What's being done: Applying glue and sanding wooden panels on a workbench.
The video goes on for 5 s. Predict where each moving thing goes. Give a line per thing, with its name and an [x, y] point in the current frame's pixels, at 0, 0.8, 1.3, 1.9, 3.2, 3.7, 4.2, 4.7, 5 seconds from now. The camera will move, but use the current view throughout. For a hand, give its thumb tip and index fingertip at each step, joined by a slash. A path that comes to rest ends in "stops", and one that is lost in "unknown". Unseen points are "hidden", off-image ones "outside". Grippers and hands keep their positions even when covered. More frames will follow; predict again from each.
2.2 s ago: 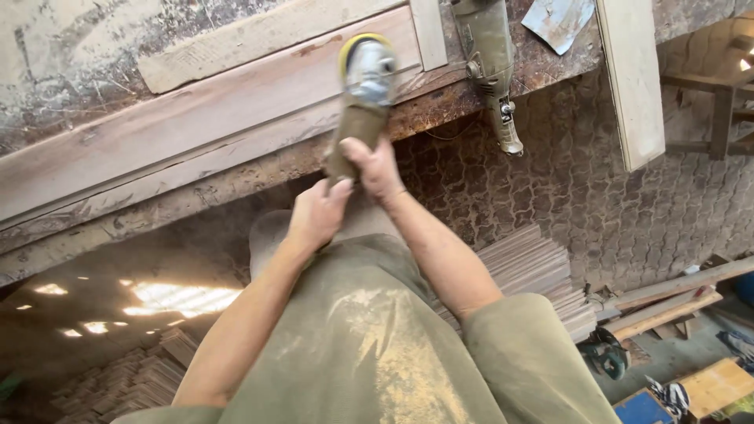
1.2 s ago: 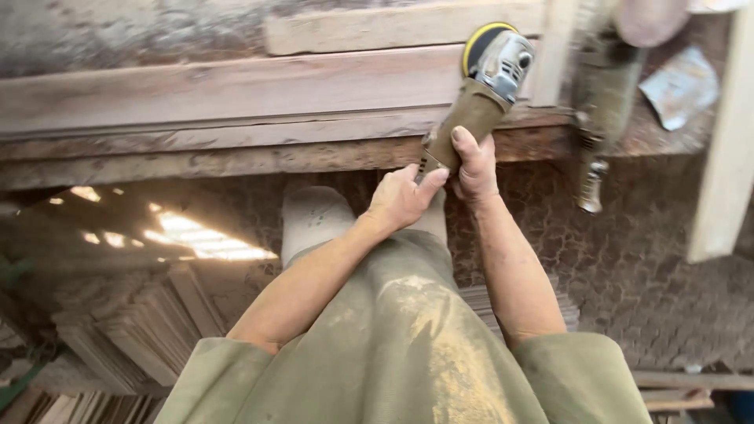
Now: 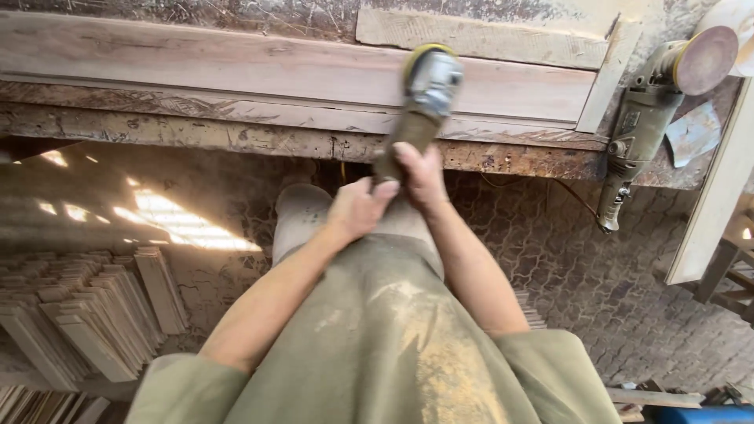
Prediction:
disc sander with yellow cord: [418, 121] [14, 101] [123, 118] [544, 141] [450, 170] [65, 171] [181, 233] [532, 314] [586, 296]
left hand: [401, 186]/[376, 199] [85, 164]/[132, 200] [151, 192]/[187, 213] [496, 193]/[460, 200] [425, 215]/[401, 215] [135, 231]/[161, 238] [272, 284]/[265, 255] [379, 218]/[364, 195] [438, 179]/[418, 161]
right hand: [387, 145]/[393, 129] [21, 138]/[38, 111] [103, 154]/[135, 130] [496, 151]/[490, 144] [429, 174]/[418, 167] [67, 215]/[96, 191] [206, 278]/[201, 218] [494, 297]/[510, 289] [555, 275]/[560, 279]

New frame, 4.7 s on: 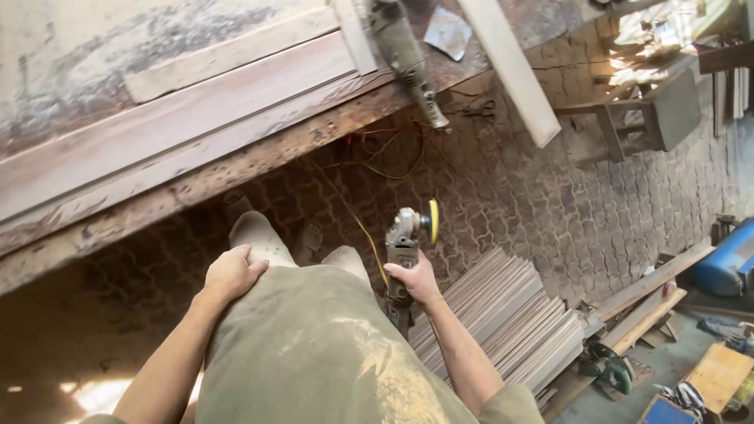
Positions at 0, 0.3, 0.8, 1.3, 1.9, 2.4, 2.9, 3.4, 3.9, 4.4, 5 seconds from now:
disc sander with yellow cord: [404, 257] [444, 227] [466, 77] [439, 84] stops
disc sander with red cord: [402, 49] [402, 49] [402, 49] [402, 49] [340, 75] [209, 195] [198, 220] [257, 130] [303, 108] [303, 138] [303, 138]
small white glue bottle: hidden outside outside outside outside outside outside outside outside [356, 14] [366, 67]
left hand: [266, 263]/[251, 254] [292, 207]/[277, 205] [259, 181]/[243, 193] [295, 300]/[289, 311] [277, 313]/[284, 321] [265, 275]/[256, 264] [245, 276]/[234, 272] [291, 222]/[278, 218] [279, 267]/[267, 276] [262, 274]/[256, 284] [255, 260]/[246, 268]
right hand: [382, 267]/[397, 255] [425, 224]/[440, 226] [442, 80]/[472, 79] [392, 70]/[410, 48] [319, 75]/[320, 70] [178, 213]/[142, 208] [169, 243]/[173, 221] [247, 159]/[260, 127] [312, 134]/[311, 89] outside [373, 68]/[376, 61]

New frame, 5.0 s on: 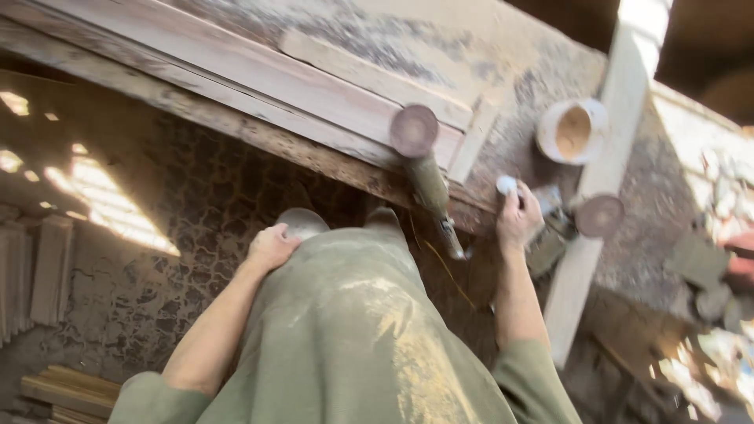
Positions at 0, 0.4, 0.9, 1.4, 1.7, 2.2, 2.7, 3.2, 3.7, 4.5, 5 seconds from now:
disc sander with red cord: [426, 177] [426, 177] [426, 177] [426, 177] [426, 177] [426, 177] [426, 177] [426, 177] [426, 177] [426, 177] [380, 163]
white plastic scoop of sawdust: [571, 131] [571, 131] [585, 127] outside outside outside outside outside outside [512, 49] [459, 32]
small white glue bottle: [507, 186] [459, 149] stops
left hand: [298, 238]/[286, 234] [279, 226]/[271, 220] [224, 178]/[213, 182] outside outside outside outside outside outside [259, 7]/outside [226, 130]/[219, 110]
right hand: [511, 191]/[518, 188] [555, 169]/[572, 153] [557, 143]/[569, 146] outside outside outside outside outside outside [508, 81]/[509, 85] [357, 153]/[386, 138]

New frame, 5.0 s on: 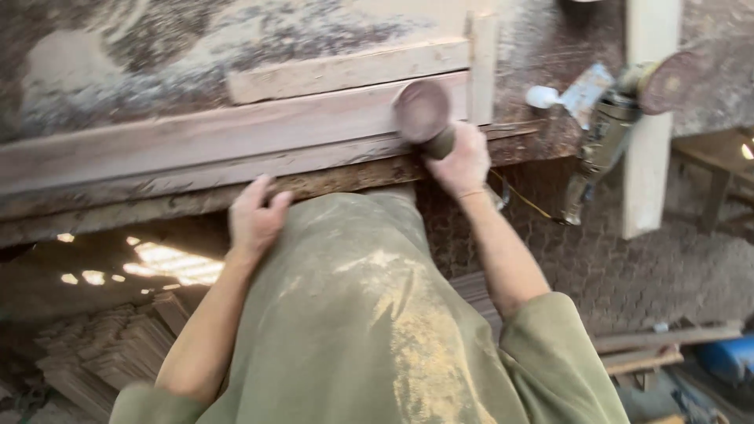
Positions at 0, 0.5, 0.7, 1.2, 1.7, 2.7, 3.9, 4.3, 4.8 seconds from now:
disc sander with red cord: [442, 141] [216, 193] [166, 220] [185, 253] [329, 189] [344, 156] [323, 181] [401, 153] [210, 148]
white plastic scoop of sawdust: outside outside [552, 4] stops
left hand: [289, 193]/[270, 175] [248, 260]/[238, 255] [222, 282]/[211, 272] [246, 297]/[237, 302] [343, 253]/[339, 251] [364, 221]/[366, 238] [346, 251]/[335, 258] [374, 220]/[363, 214] [214, 221]/[221, 226]
right hand: [424, 155]/[450, 126] [194, 239]/[204, 194] [139, 268]/[166, 232] [168, 294]/[185, 255] [314, 223]/[321, 192] [342, 186]/[345, 153] [305, 220]/[317, 189] [369, 173]/[373, 165] [189, 182]/[195, 159]

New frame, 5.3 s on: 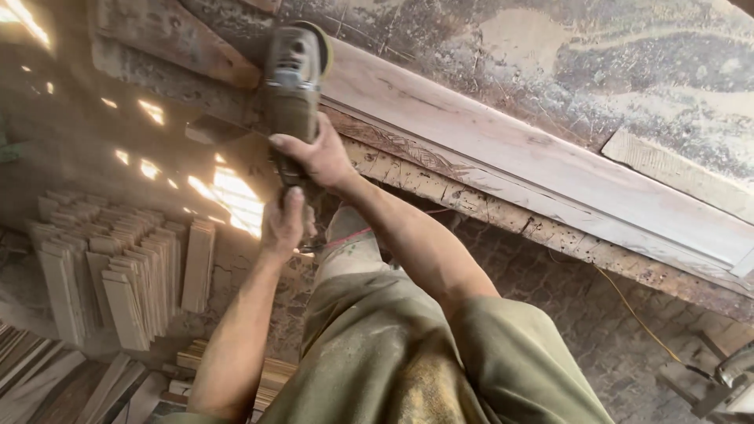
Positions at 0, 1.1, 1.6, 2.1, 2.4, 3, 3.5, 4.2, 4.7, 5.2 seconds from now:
disc sander with red cord: [291, 115] [668, 269] [348, 121] [334, 142] [527, 205] [599, 249] [317, 147] [488, 217] [633, 339] [549, 346]
left hand: [300, 187]/[311, 207] [644, 315]/[596, 289] [341, 201]/[332, 219] [344, 220]/[336, 240] [508, 277]/[476, 273] [564, 310]/[525, 282] [308, 216]/[307, 238] [464, 295]/[442, 290] [569, 380]/[562, 344] [530, 415]/[529, 396]
right hand: [270, 146]/[283, 126] [671, 276]/[654, 261] [323, 153]/[340, 127] [316, 177]/[327, 157] [522, 234]/[523, 220] [585, 259]/[573, 254] [279, 178]/[294, 153] [474, 250]/[480, 230] [624, 358]/[623, 349] outside/[587, 391]

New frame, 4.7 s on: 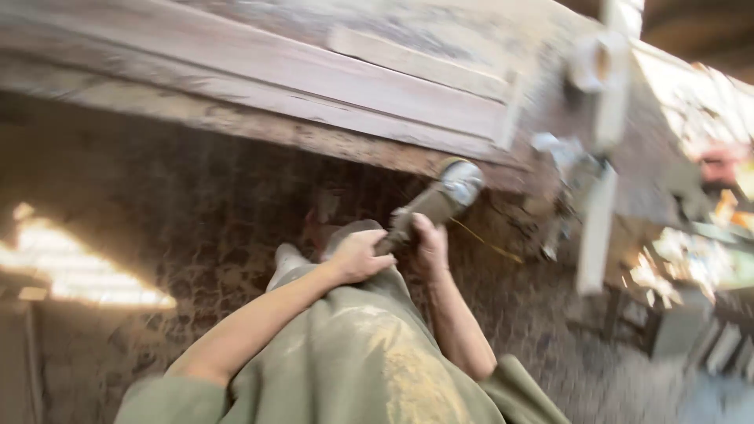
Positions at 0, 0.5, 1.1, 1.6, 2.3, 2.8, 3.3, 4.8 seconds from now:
disc sander with red cord: [434, 206] [349, 230] [446, 240] [506, 106] [501, 105] [501, 105] hidden hidden
long pinkish wooden panel: [253, 59] [253, 59] [253, 59] [285, 83] [198, 206] [206, 287] [202, 403] [311, 400]
left hand: [393, 260]/[382, 237] [364, 304]/[359, 288] [314, 97]/[297, 81] [315, 76]/[277, 41] [237, 181]/[203, 196] [204, 309]/[221, 327] [189, 394]/[219, 385] [314, 392]/[335, 389]
right hand: [409, 209]/[413, 207] [337, 287]/[350, 225] [435, 255]/[453, 236] [495, 115]/[519, 110] [495, 118]/[520, 107] [462, 118]/[480, 106] [300, 211]/[298, 216] outside

